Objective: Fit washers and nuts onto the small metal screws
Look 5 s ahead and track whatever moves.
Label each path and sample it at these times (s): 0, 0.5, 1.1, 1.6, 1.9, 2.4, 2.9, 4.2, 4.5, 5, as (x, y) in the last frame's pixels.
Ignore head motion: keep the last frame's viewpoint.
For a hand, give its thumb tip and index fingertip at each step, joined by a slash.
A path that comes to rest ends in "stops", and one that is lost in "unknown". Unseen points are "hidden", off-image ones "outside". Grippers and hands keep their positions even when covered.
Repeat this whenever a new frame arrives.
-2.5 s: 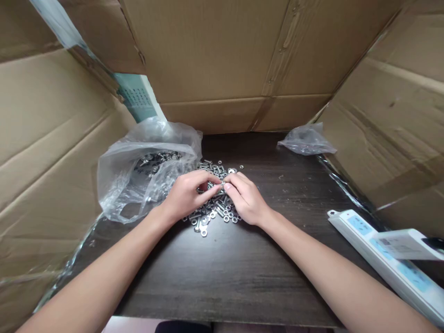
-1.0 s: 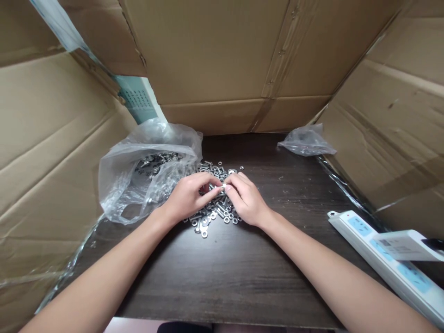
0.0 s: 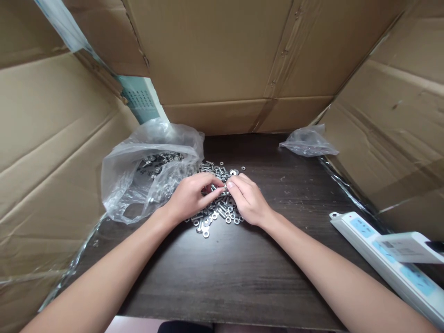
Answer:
right hand: (229, 182)/(231, 195) (228, 184)/(227, 191) (229, 182)/(234, 196) (229, 184)/(232, 196) (229, 186)/(227, 190) (228, 185)/(228, 192) (229, 186)/(228, 190) (228, 186)/(225, 187) stops

